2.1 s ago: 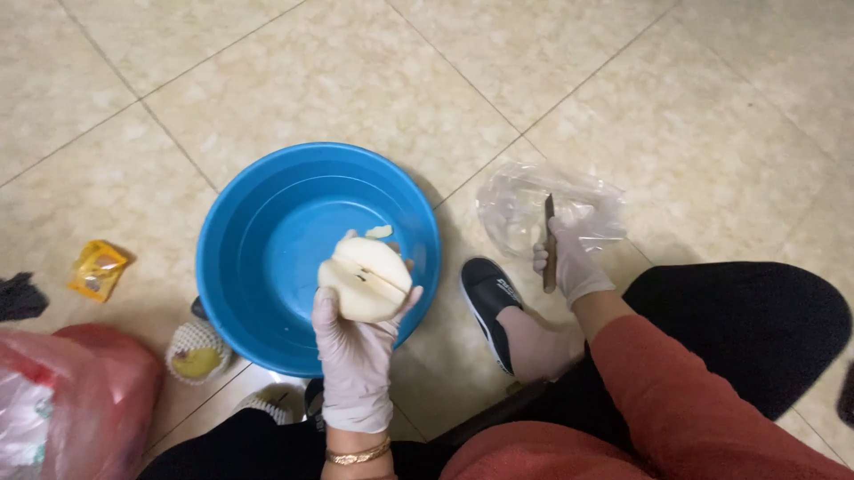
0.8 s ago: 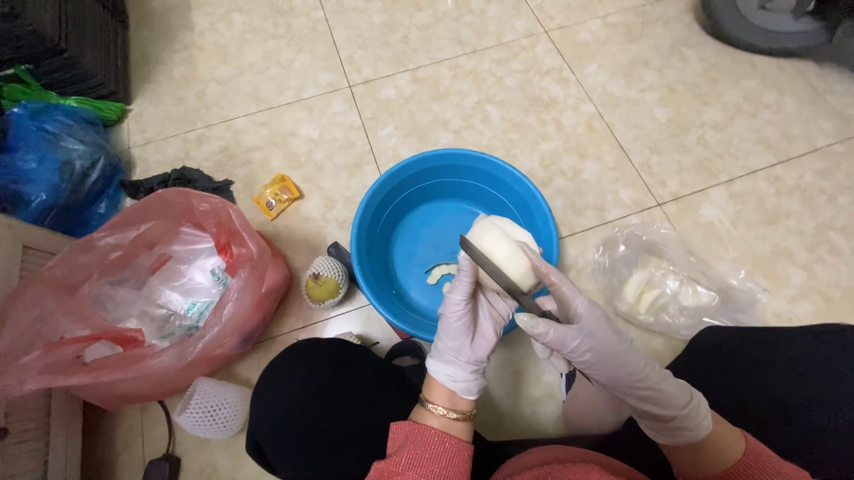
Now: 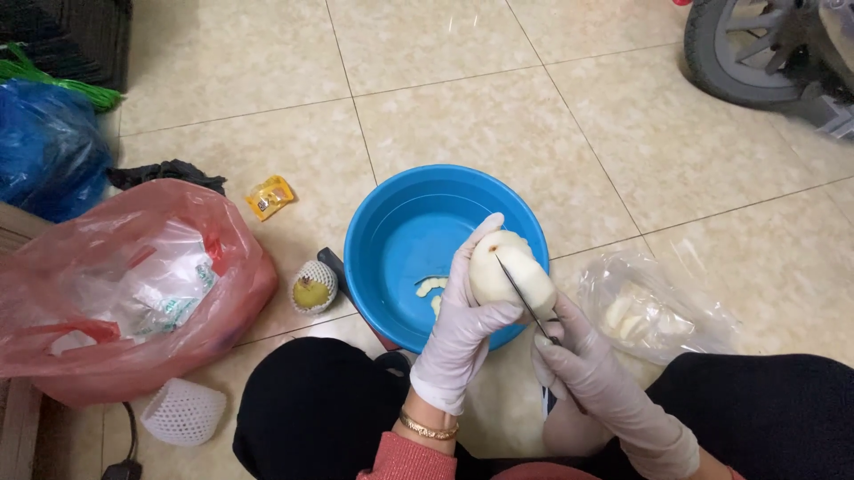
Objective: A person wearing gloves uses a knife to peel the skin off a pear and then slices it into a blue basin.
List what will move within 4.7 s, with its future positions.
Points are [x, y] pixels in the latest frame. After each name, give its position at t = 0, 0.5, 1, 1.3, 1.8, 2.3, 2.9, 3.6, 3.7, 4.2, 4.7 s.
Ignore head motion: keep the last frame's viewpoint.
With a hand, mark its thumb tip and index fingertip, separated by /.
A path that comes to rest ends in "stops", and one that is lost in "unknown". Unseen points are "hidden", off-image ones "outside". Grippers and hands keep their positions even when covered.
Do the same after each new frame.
wooden-handled knife: [539, 324] [542, 324] [543, 326] [544, 328] [555, 332] [573, 315] [601, 312] [648, 342] [648, 335] [538, 327] [527, 323]
pear slice: hidden hidden hidden hidden hidden [541, 277] [562, 263] [635, 332] [636, 333] [645, 343] [645, 343]
left hand: [525, 316]/[495, 221] [516, 305]/[498, 224] [529, 317]/[493, 223] [520, 305]/[495, 226] [512, 297]/[494, 232] [508, 289]/[505, 234] [541, 291]/[511, 237] [484, 258]/[508, 236] [477, 256]/[500, 237] [460, 262]/[493, 250] [475, 261]/[489, 238]
right hand: [540, 350]/[537, 291] [536, 338]/[529, 289] [538, 340]/[526, 293] [539, 330]/[512, 315] [564, 316]/[512, 291] [585, 291]/[536, 299] [621, 290]/[597, 328] [664, 320]/[645, 322] [658, 311]/[645, 323] [534, 333]/[529, 265] [518, 331]/[520, 269]

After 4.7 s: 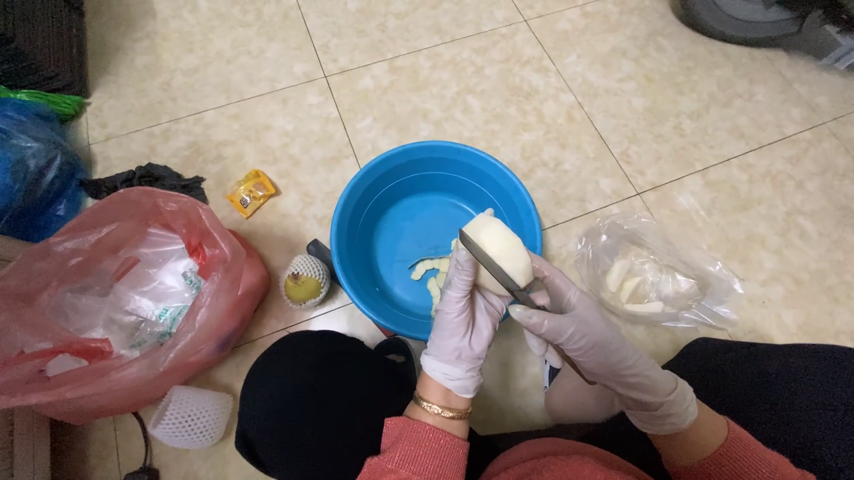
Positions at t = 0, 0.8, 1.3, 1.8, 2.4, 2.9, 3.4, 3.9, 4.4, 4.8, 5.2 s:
peeled pear half: [495, 255] [493, 258] [497, 260] [503, 258] [499, 268] [494, 261] [482, 273] [485, 260] [480, 256] [487, 257] [487, 263]
wooden-handled knife: [526, 303] [533, 305] [532, 306] [544, 305] [585, 292] [668, 302] [647, 305] [570, 333] [516, 312] stops
pear slice: hidden hidden hidden hidden [552, 242] [654, 281] [642, 291] stops
left hand: [466, 247]/[478, 220] [519, 293]/[474, 202] [494, 273]/[486, 210] [495, 263]/[489, 214] [489, 259]/[502, 218] [462, 238]/[495, 218] [445, 247]/[501, 236] [452, 247]/[485, 224] [438, 249]/[478, 210] [454, 253]/[479, 211] [444, 255]/[469, 213]
right hand: [517, 313]/[514, 248] [530, 319]/[517, 271] [527, 310]/[509, 286] [541, 295]/[508, 261] [599, 265]/[587, 307] [675, 270]/[663, 295] [645, 274]/[652, 285] [548, 309]/[539, 248] [507, 330]/[508, 260] [510, 324]/[507, 267] [510, 322]/[509, 265]

